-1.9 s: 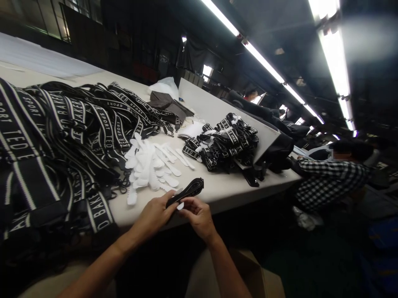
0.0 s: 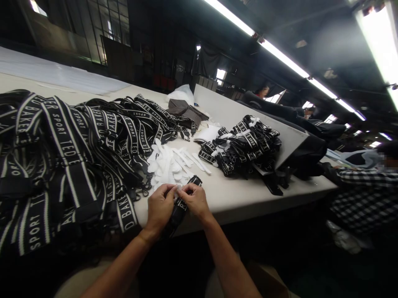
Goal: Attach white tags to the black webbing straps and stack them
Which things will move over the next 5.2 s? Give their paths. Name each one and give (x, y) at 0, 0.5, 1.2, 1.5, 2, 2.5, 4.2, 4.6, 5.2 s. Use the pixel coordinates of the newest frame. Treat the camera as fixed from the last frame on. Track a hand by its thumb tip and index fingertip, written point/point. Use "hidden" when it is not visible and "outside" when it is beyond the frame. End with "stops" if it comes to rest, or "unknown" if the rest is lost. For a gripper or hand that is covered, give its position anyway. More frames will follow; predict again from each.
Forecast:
black lettered webbing strap: (181, 204) (185, 206) (184, 204) (182, 206) (178, 206) (204, 210) (234, 147) (220, 147) (202, 151)
white plastic tag: (178, 190) (181, 192) (182, 194) (180, 192) (179, 194) (192, 199) hidden (215, 147) (217, 146)
left hand: (176, 188)/(178, 191) (180, 191)/(181, 196) (181, 192)/(181, 194) (179, 191)/(180, 194) (177, 186)/(174, 190) (192, 192)/(187, 195) unknown
right hand: (178, 189)/(181, 196) (182, 191)/(181, 195) (183, 191)/(181, 194) (182, 188)/(182, 198) (187, 194)/(189, 205) (202, 196)/(190, 200) (217, 150)/(222, 143) (214, 150)/(216, 144) (198, 157)/(196, 153)

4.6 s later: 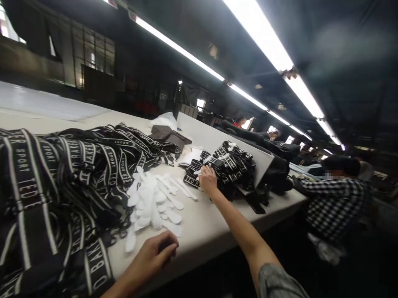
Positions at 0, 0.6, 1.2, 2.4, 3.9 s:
black lettered webbing strap: (204, 172) (187, 178) (198, 171) stops
white plastic tag: hidden hidden hidden (159, 187) (165, 207)
left hand: (181, 244)/(176, 252) (177, 245)/(177, 251) (176, 246)/(176, 252) (175, 251)/(177, 256) (151, 198)/(152, 205)
right hand: (198, 175)/(200, 169) (183, 184)/(181, 179) (200, 177)/(196, 170) (159, 186)/(162, 189) (161, 203)/(166, 206)

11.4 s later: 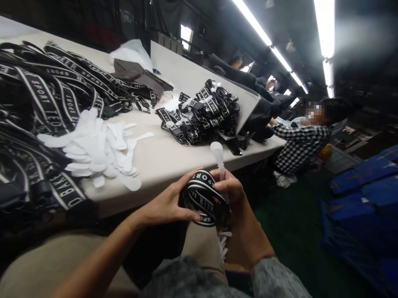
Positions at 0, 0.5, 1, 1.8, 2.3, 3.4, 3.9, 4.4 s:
white plastic tag: (221, 168) (184, 185) (176, 185) (188, 182) (194, 191) (185, 189) (186, 185) (179, 181)
black lettered webbing strap: (202, 197) (166, 193) (160, 187) (180, 176) (180, 179) (185, 186) (188, 178) (177, 179)
left hand: (198, 216)/(201, 172) (168, 177)/(171, 169) (169, 175)/(171, 169) (177, 175)/(180, 170) (181, 181)/(184, 180) (188, 187)/(188, 186) unknown
right hand: (215, 187)/(209, 190) (170, 197)/(179, 200) (159, 204)/(164, 204) (174, 181)/(173, 182) (187, 179)/(183, 180) (182, 188)/(180, 191) (191, 187)/(186, 187) (180, 184)/(182, 182)

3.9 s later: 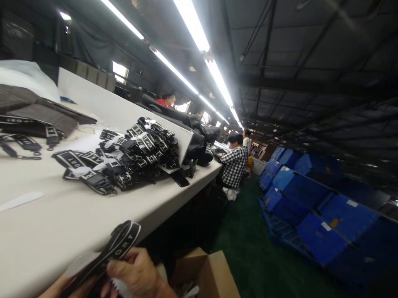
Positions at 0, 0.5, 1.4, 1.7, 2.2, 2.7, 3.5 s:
white plastic tag: (101, 272) (92, 267) (92, 271) (93, 289) outside outside outside
black lettered webbing strap: (106, 257) (87, 266) (91, 282) outside outside outside outside
right hand: (107, 273)/(105, 272) (93, 272)/(100, 264) (94, 274)/(90, 279) (96, 289)/(100, 289) outside outside outside

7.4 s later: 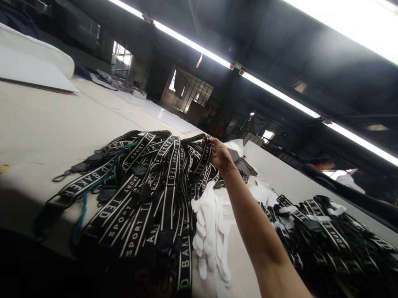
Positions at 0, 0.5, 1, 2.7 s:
black lettered webbing strap: (204, 149) (275, 189) outside outside

